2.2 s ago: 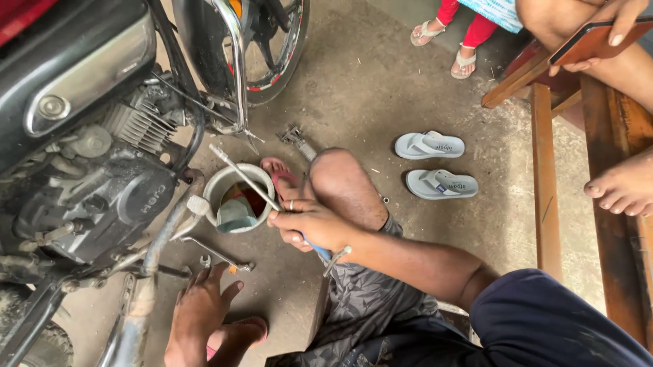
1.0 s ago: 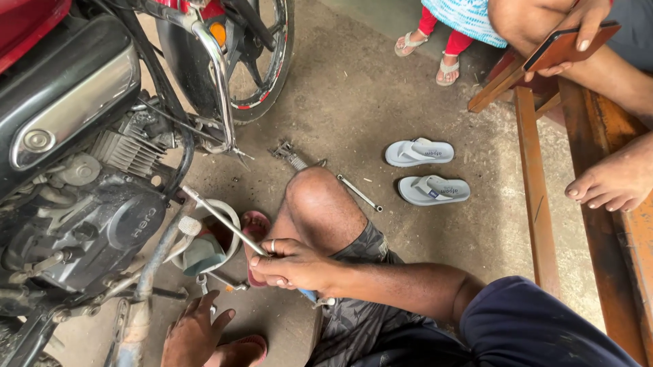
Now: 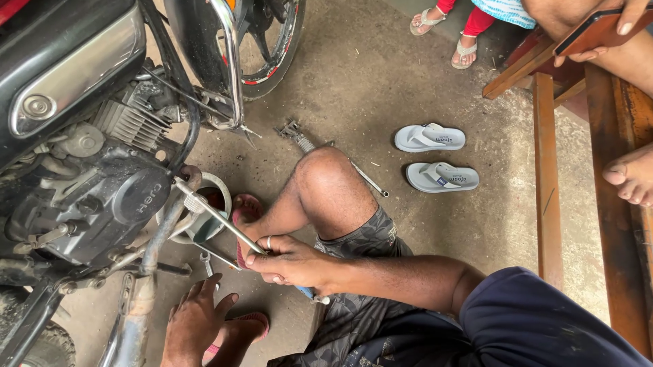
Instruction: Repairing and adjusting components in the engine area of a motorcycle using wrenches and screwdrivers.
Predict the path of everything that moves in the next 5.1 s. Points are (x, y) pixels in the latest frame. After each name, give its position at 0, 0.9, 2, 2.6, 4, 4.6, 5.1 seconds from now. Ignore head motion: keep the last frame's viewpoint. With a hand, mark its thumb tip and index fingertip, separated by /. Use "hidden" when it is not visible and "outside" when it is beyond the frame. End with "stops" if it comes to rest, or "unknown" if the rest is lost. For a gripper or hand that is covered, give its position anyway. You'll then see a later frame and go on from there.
T-handle socket wrench with blue grip: (248, 242) (224, 260) (203, 251) (208, 259) (225, 248) (217, 256) (210, 271)
left hand: (237, 297)/(216, 277) (183, 253)/(189, 239) (173, 233)/(181, 220) (288, 309)/(275, 319) (252, 294)/(242, 273) (193, 246)/(198, 241) (185, 246)/(196, 239)
right hand: (249, 262)/(248, 267) (242, 294)/(224, 284) (228, 243)/(215, 258) (227, 266)/(231, 280) (258, 268)/(242, 269) (266, 290)/(241, 274) (222, 293)/(218, 293)

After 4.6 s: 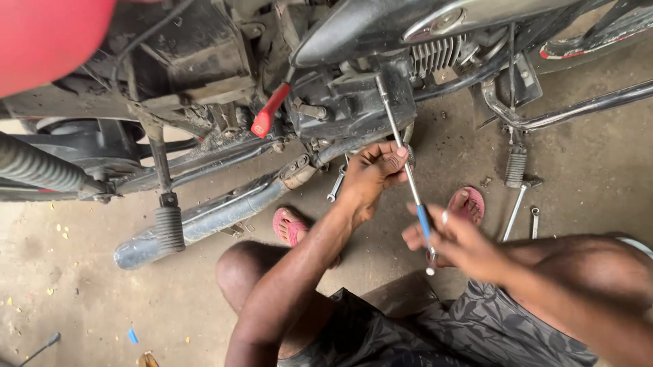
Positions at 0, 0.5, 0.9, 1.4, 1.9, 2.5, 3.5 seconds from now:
T-handle socket wrench with blue grip: (409, 178) (400, 188) (405, 180) (405, 183) (403, 186) (405, 182) (464, 165)
chrome exhaust pipe with muffler: (250, 199) (250, 199) (250, 199) (250, 199) (250, 199) (256, 204) (238, 208)
left hand: (403, 153)/(405, 151) (395, 146)/(403, 146) (399, 154)/(399, 150) (398, 155)/(405, 146) (396, 149)/(398, 153) (361, 148)/(340, 129) (328, 166)/(330, 144)
right hand: (423, 245)/(407, 208) (410, 224)/(391, 211) (403, 229)/(408, 218) (409, 225)/(396, 215) (413, 227)/(397, 206) (408, 229)/(404, 215) (432, 181)/(445, 187)

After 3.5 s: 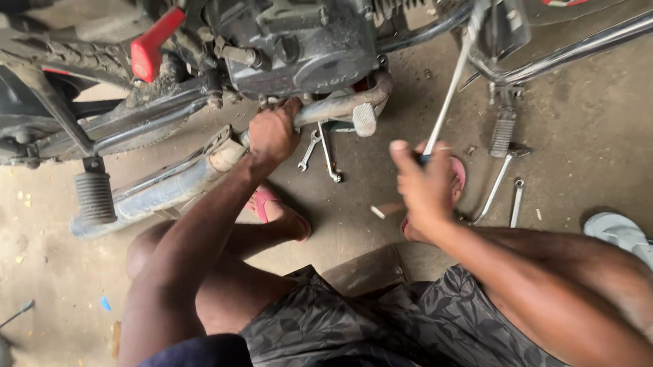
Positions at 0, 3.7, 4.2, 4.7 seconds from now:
T-handle socket wrench with blue grip: (437, 127) (392, 161) (387, 167) (388, 144)
right hand: (400, 146)/(416, 153) (389, 158)/(383, 166) (387, 163)/(380, 166) (355, 181)/(369, 161)

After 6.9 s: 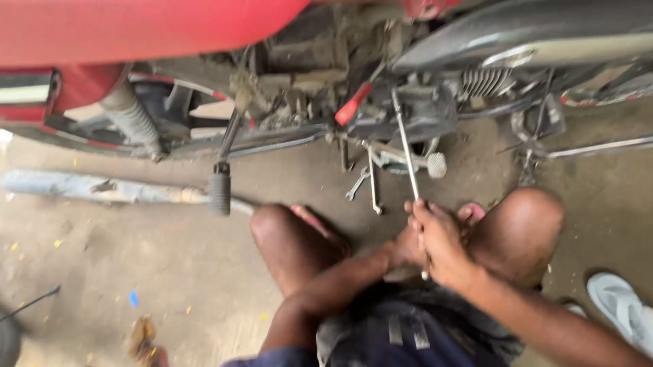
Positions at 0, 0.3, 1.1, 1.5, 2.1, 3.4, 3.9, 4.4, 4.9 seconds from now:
T-handle socket wrench with blue grip: (413, 183) (396, 192) (400, 178) (403, 176) (398, 177) (379, 185) (381, 185) (375, 193) (386, 186)
left hand: (411, 218)/(394, 213) (399, 208)/(388, 208) (348, 178)/(351, 174) (350, 184)/(349, 181) (352, 189)/(352, 187) (379, 137)/(371, 116) (372, 132)/(368, 110) (379, 269)/(373, 220) (400, 250)/(391, 220)
right hand: (421, 203)/(412, 212) (391, 223)/(380, 211) (399, 203)/(393, 200) (401, 201)/(389, 190) (396, 211)/(394, 202) (377, 218)/(372, 213) (391, 210)/(372, 203) (382, 209)/(375, 216) (390, 198)/(381, 218)

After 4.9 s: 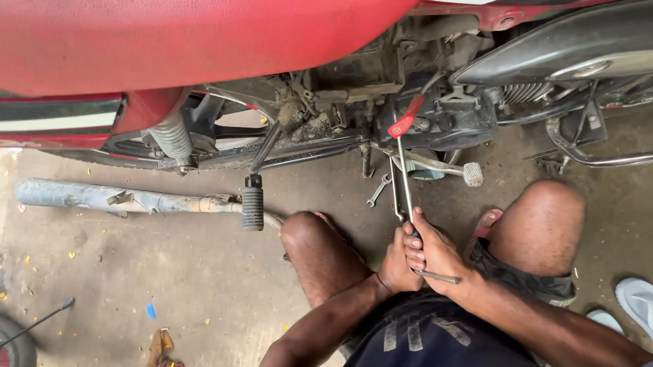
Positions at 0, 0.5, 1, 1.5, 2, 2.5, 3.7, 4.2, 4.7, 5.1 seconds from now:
T-handle socket wrench with blue grip: (408, 199) (412, 197) (407, 199) (397, 196) (398, 197) (405, 202) (387, 205) (380, 201) (380, 199) (378, 196)
left hand: (422, 264)/(411, 232) (435, 241)/(430, 219) (347, 201)/(344, 194) (392, 176)/(393, 173) (400, 169)/(405, 166) (400, 165)/(406, 163) (385, 165)/(388, 168) (381, 158)/(385, 161) (384, 161)/(378, 161) (382, 162)/(380, 160)
right hand: (416, 212)/(407, 233) (413, 220)/(411, 220) (408, 236)/(404, 225) (398, 226)/(388, 216) (406, 228)/(387, 211) (402, 236)/(395, 217) (387, 234)/(380, 221) (389, 226)/(371, 227) (387, 215)/(380, 219) (383, 217)/(381, 220)

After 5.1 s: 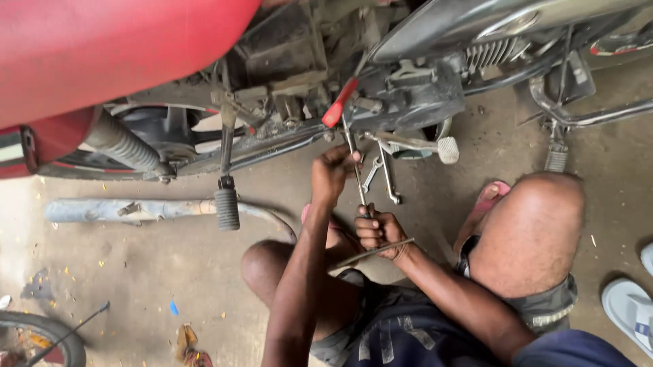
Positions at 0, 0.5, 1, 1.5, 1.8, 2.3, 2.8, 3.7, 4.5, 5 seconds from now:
T-handle socket wrench with blue grip: (360, 189) (361, 184) (364, 184) (353, 199) (359, 203) (357, 198) (364, 207) (365, 208) (389, 200) (377, 194)
left hand: (360, 154)/(359, 151) (376, 260)/(359, 207) (361, 250)/(357, 249) (335, 185)/(335, 173) (346, 156)/(344, 148) (354, 153)/(358, 152) (352, 151)/(356, 147) (353, 142)/(355, 141) (356, 126)/(360, 123) (360, 130)/(363, 129)
right hand: (369, 209)/(365, 213) (365, 212)/(368, 216) (362, 210)/(366, 214) (356, 226)/(353, 218) (355, 223)/(343, 210) (359, 232)/(356, 219) (359, 237)/(360, 225) (361, 235)/(360, 227) (394, 233)/(391, 217) (385, 228)/(377, 210)

